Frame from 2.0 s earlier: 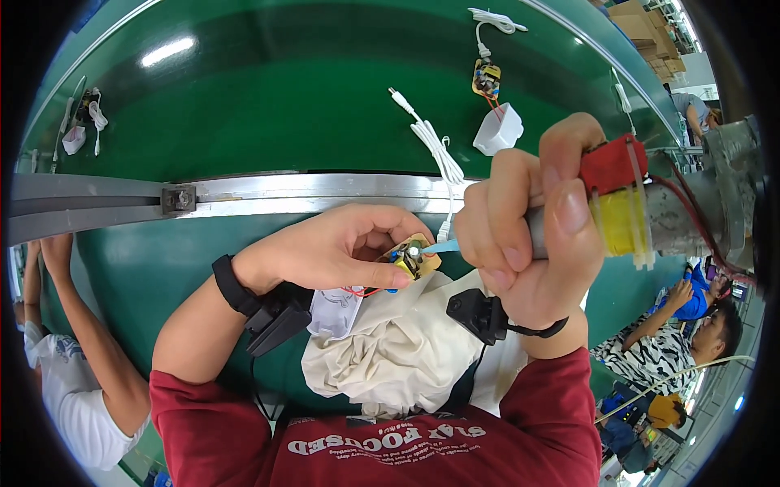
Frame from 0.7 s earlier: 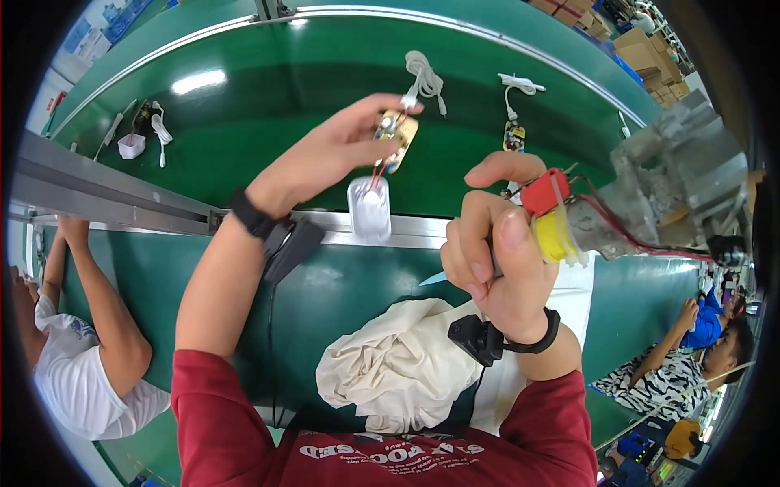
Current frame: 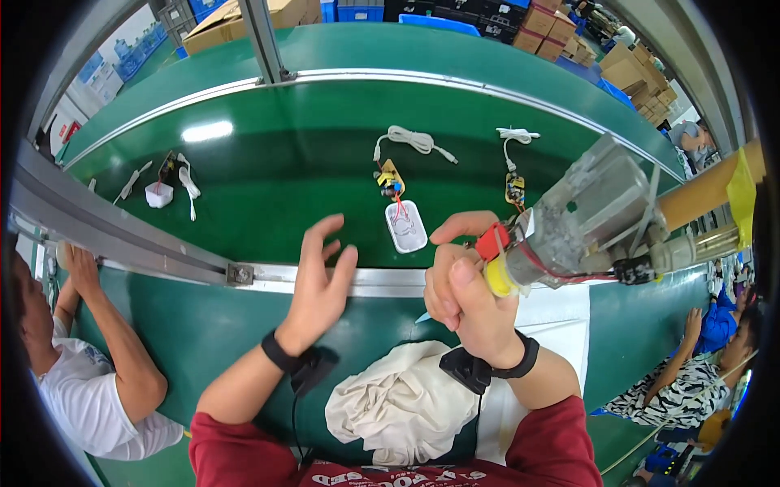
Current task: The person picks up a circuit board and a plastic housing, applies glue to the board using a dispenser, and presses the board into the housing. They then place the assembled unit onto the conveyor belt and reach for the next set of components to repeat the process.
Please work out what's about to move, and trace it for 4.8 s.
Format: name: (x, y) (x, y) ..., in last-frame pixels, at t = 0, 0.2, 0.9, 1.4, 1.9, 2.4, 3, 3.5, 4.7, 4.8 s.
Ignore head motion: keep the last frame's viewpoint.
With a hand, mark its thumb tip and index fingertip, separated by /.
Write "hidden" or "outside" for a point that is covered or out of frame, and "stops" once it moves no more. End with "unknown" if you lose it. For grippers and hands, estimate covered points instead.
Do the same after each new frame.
glue dispenser with blue nozzle: (531, 262) (517, 264) (464, 255) (435, 258) (415, 237) (382, 237) (368, 241) (330, 259) (314, 242) (309, 243)
circuit board with white housing and cable: (169, 168) (169, 168) (169, 168) (169, 168) (169, 168) (169, 179) (204, 197) (218, 191) (283, 308) (281, 307)
left hand: (353, 248)/(341, 218) (355, 268)/(349, 238) (332, 268)/(333, 250) (318, 268)/(321, 255) (306, 256)/(309, 238) (223, 203)/(213, 197) (262, 194)/(256, 165) (227, 191)/(225, 184) (316, 329)/(333, 315) (315, 328)/(333, 314)
right hand: (459, 260)/(443, 234) (445, 263)/(432, 237) (392, 257)/(388, 236) (360, 257)/(360, 242) (347, 240)/(341, 231) (320, 242)/(314, 234) (302, 243)/(304, 236) (268, 260)/(269, 248) (292, 228)/(302, 231) (290, 230)/(300, 235)

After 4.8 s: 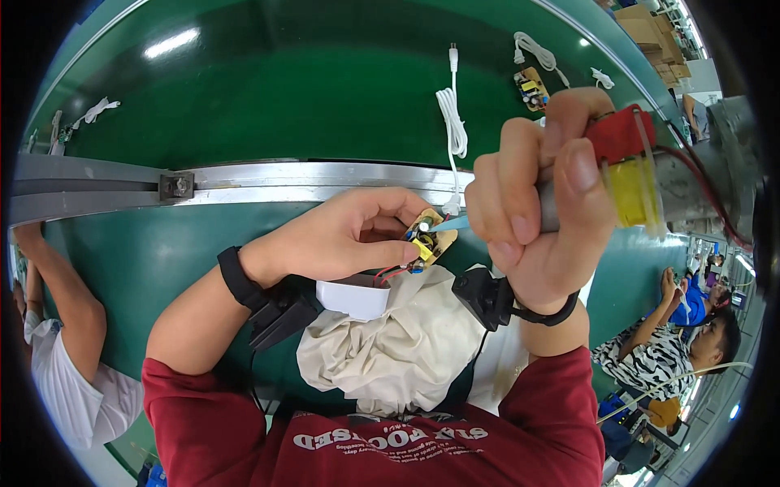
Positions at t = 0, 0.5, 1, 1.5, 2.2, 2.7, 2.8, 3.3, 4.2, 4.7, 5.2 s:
glue dispenser with blue nozzle: (673, 189) (675, 181) (679, 171) (682, 199) (642, 183) (652, 196) (656, 192) (666, 194) (660, 199) (667, 184) (683, 161)
circuit board with white housing and cable: (428, 239) (427, 236) (435, 236) (427, 192) (411, 37) stops
left hand: (417, 254)/(437, 232) (419, 257)/(436, 233) (421, 256)/(435, 235) (407, 208)/(439, 160) (345, 101)/(339, 74) (341, 175)/(350, 164) (339, 172)/(348, 161) (333, 173)/(342, 164) (329, 183)/(338, 171) (326, 182)/(335, 167) (323, 180)/(333, 164)
right hand: (594, 132)/(550, 130) (597, 123)/(564, 138) (613, 110)/(538, 51) (616, 154)/(532, 71) (543, 144)/(496, 77) (540, 159)/(488, 100) (543, 153)/(490, 103) (551, 152)/(493, 99) (529, 154)/(484, 97) (541, 130)/(480, 82) (533, 119)/(475, 77)

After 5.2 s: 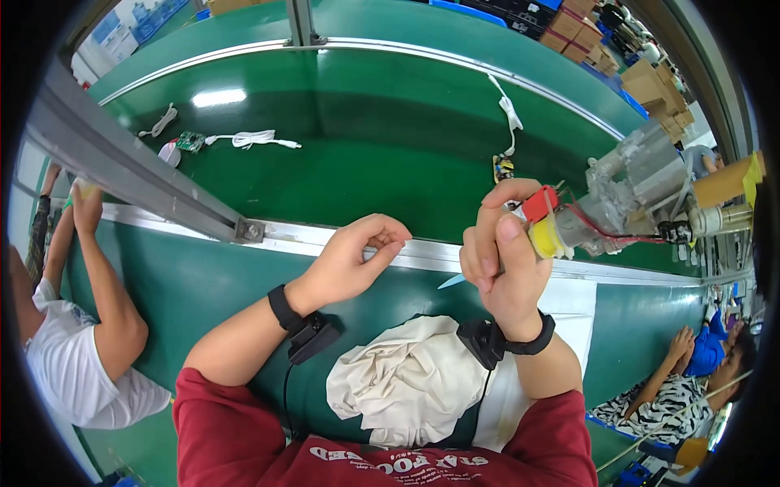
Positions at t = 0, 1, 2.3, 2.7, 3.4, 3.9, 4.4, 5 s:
glue dispenser with blue nozzle: (579, 223) hidden (584, 196) (566, 209) (518, 210) (523, 195) (529, 183) (537, 208)
circuit board with white housing and cable: (190, 141) (242, 164) (374, 280) (374, 289) (349, 280) (340, 276) (368, 265) (366, 200)
left hand: (397, 247)/(404, 238) (335, 147)/(339, 128) (379, 267)/(397, 263) (385, 299)/(406, 280) (374, 298)/(399, 277) (374, 300)/(397, 279) (379, 293)/(398, 272) (373, 212)/(398, 178)

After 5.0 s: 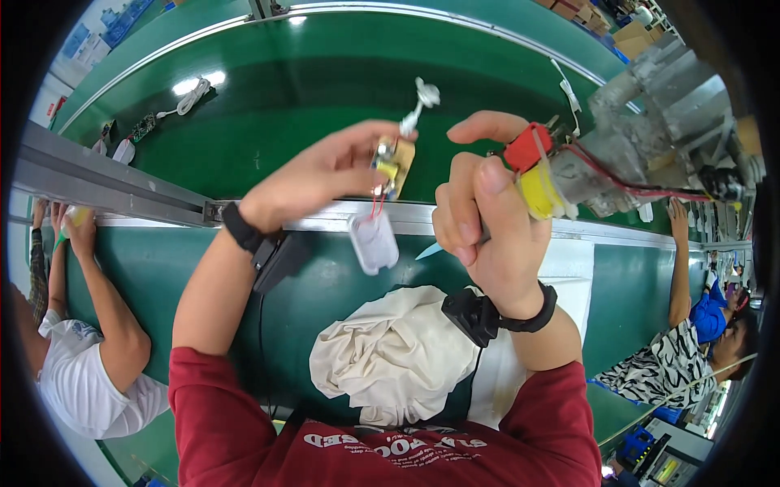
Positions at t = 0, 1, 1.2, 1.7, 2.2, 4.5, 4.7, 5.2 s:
glue dispenser with blue nozzle: (581, 178) (568, 169) (571, 167) hidden hidden (414, 129) (395, 125) (319, 113)
circuit board with white housing and cable: (391, 167) (341, 83) stops
circuit board with white housing and cable: (143, 127) (143, 127) (143, 127) (143, 127) (143, 127) (209, 112) (185, 92) (197, 202)
left hand: (388, 180)/(412, 143) (348, 204)/(354, 185) (346, 204)/(353, 190) (340, 207)/(346, 197) (330, 207)/(337, 197) (221, 115)/(219, 98) (207, 99)/(208, 82) (214, 167)/(249, 176)
right hand: (487, 159)/(455, 132) (448, 152)/(432, 133) (446, 152)/(429, 134) unknown

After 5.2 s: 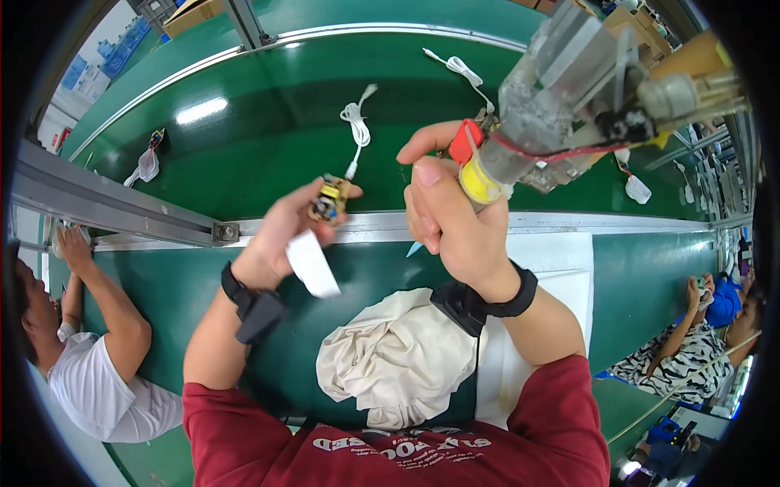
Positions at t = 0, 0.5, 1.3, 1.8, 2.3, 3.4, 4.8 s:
glue dispenser with blue nozzle: (520, 155) (510, 150) (477, 167) (464, 146) (470, 133) (420, 157) hidden
circuit board with white housing and cable: (329, 200) (378, 256) (348, 263) (339, 261) (305, 239) (259, 121) (259, 121)
circuit board with white housing and cable: (156, 139) (156, 139) (156, 139) (156, 139) (156, 139) (156, 139) (187, 97)
left hand: (318, 176)/(347, 185) (391, 276)/(404, 249) (376, 285)/(394, 257) (368, 285)/(385, 261) (338, 254)/(363, 224) (261, 170)/(254, 149) (203, 98)/(213, 102)

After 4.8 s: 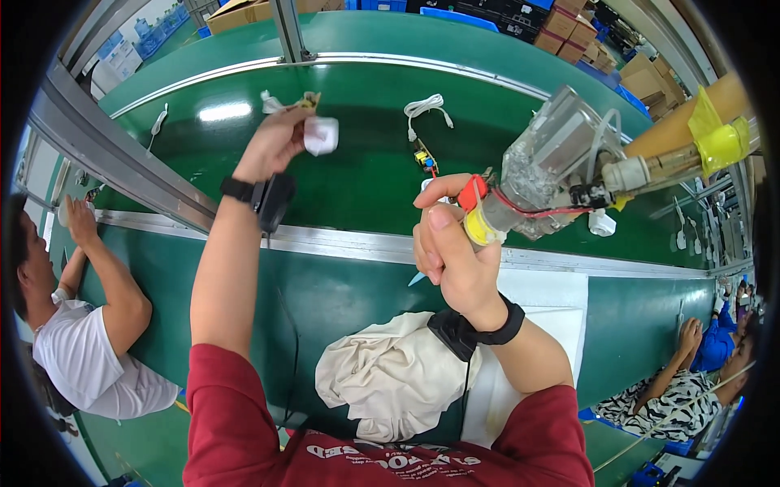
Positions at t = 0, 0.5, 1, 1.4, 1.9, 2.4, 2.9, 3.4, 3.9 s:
glue dispenser with blue nozzle: hidden (521, 201) (529, 191) (507, 193) (499, 195) (501, 193) (504, 191) (523, 192) (504, 196)
circuit board with white housing and cable: (307, 103) (350, 236) (386, 274) (395, 280) (400, 278) (397, 277) (397, 278) (383, 255) (377, 147)
left hand: (310, 107)/(316, 114) (342, 220)/(358, 219) (385, 275)/(401, 262) (390, 292)/(406, 270) (391, 295)/(409, 270) (391, 294)/(407, 269) (391, 294)/(407, 271) (381, 270)/(405, 242) (384, 150)/(378, 124)

